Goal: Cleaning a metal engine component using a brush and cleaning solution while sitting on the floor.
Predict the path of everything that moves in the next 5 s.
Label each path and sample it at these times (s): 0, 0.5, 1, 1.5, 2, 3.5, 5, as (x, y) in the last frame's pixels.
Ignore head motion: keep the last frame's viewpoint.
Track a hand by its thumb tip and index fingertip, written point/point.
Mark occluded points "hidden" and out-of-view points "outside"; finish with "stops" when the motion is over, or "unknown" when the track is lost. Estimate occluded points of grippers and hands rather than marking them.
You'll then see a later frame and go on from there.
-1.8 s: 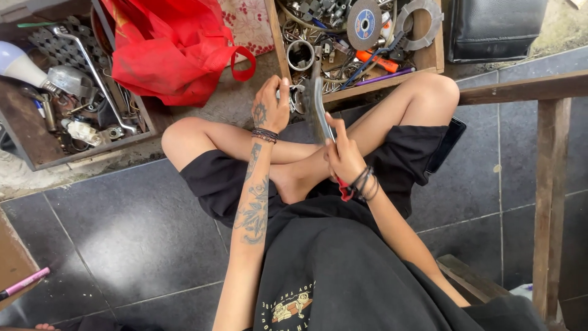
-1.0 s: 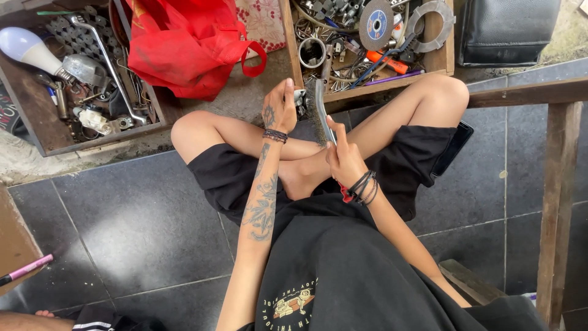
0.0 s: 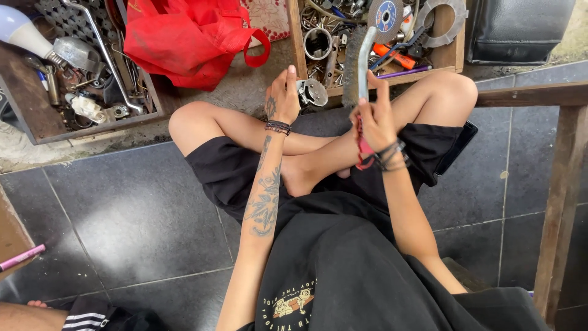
silver metal engine component: (311, 93) (307, 98) (314, 99) (314, 100) (317, 104) (315, 102) (303, 104)
wire brush with red handle: (362, 97) (335, 114) (356, 74) (368, 40) (369, 49) stops
small dark blue brush: (393, 52) (393, 52) (393, 52) (393, 52) (393, 52) (403, 56) (331, 114)
left hand: (289, 67)/(301, 81) (290, 74)/(300, 91) (306, 76)/(299, 91) (300, 73)/(295, 86) (328, 66)/(305, 81) (333, 77)/(308, 82) (301, 118)/(289, 93)
right hand: (365, 98)/(370, 72) (335, 117)/(340, 92) (355, 79)/(361, 48) (383, 42)/(395, 9) (416, 25)/(413, 19) (398, 62)/(391, 50) (329, 116)/(325, 111)

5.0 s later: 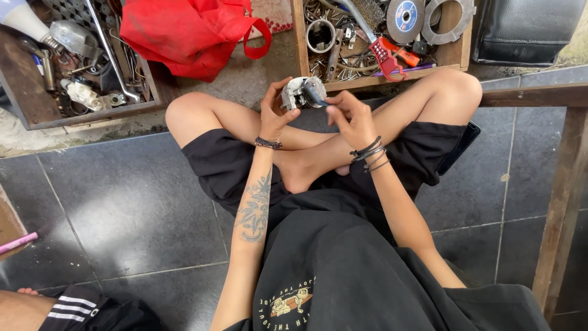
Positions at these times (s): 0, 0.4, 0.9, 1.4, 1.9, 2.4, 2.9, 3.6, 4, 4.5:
silver metal engine component: (302, 93) (305, 95) (305, 95) (304, 92) (326, 87) (323, 69) (316, 73) (324, 89) stops
small dark blue brush: (331, 105) (348, 94) (346, 89) (351, 69) (368, 73) (347, 102) (354, 74) (356, 99) (373, 88) (361, 80)
left hand: (300, 108)/(289, 81) (301, 112)/(291, 86) (300, 112)/(290, 86) (298, 111)/(289, 83) (314, 106)/(334, 78) (326, 79)/(320, 60) (318, 82)/(301, 79) (317, 107)/(306, 98) (316, 104)/(303, 97) (314, 109)/(304, 101)
right hand: (329, 106)/(325, 101) (350, 95)/(347, 94) (346, 90)/(344, 87) (350, 71)/(350, 68) (371, 73)/(365, 68) (349, 99)/(344, 97) (349, 73)/(350, 69) (342, 100)/(341, 95) (366, 89)/(367, 83) (353, 77)/(354, 75)

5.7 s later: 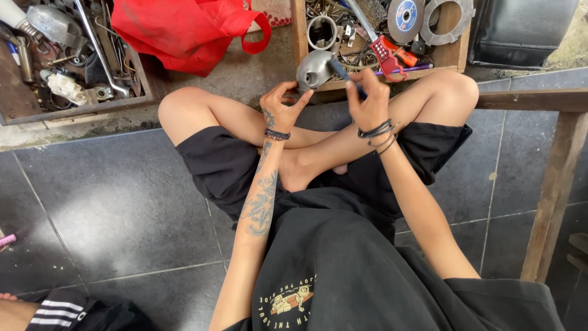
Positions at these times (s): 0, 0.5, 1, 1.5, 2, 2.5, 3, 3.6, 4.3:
small dark blue brush: (356, 87) (354, 75) (344, 63) (346, 60) (353, 61) (349, 59) (339, 71) (358, 65) (341, 81)
right hand: (350, 83)/(349, 78) (337, 74)/(333, 71) (328, 75)/(322, 76) (336, 62)/(330, 60) (346, 64)/(342, 59) (335, 64)/(328, 58) (327, 78)/(322, 76) (345, 63)/(341, 58) (330, 78)/(326, 75)

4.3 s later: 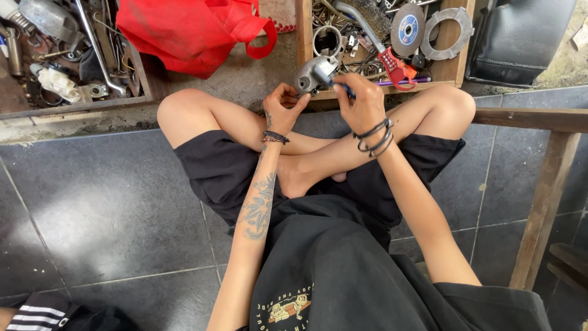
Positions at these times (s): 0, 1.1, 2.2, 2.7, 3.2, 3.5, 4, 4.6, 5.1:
silver metal engine component: (314, 74) (322, 79) stops
small dark blue brush: (347, 89) (346, 110) (347, 109) (342, 108) (342, 92) (345, 103) (360, 66) (360, 62) (365, 73)
left hand: (309, 95)/(297, 95) (316, 97)/(301, 96) (324, 98)/(309, 98) (327, 101)/(308, 98) (326, 97)/(302, 85) (326, 98)/(300, 83) (322, 98)/(310, 82) (323, 98)/(311, 84) (328, 99)/(312, 87)
right hand: (337, 85)/(333, 82) (332, 106)/(337, 104) (338, 106)/(338, 102) (331, 108)/(334, 102) (330, 90)/(333, 86) (335, 103)/(336, 99) (351, 62)/(351, 57) (349, 59)/(347, 56) (353, 70)/(353, 67)

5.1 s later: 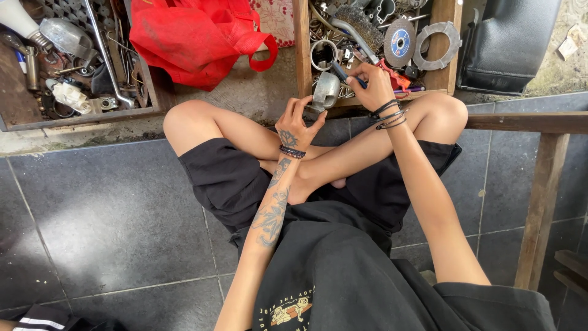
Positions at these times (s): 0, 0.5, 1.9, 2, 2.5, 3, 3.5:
small dark blue brush: (362, 84) (356, 86) (350, 56) (356, 50) (361, 105) (365, 93) (353, 110)
left hand: (327, 108)/(312, 96) (327, 110)/(314, 98) (323, 113)/(312, 109) stops
right hand: (350, 81)/(350, 78) (327, 100)/(343, 74) (337, 58)/(340, 50) (342, 52)/(348, 34) (346, 101)/(346, 100) (352, 89)/(353, 87) (340, 108)/(340, 106)

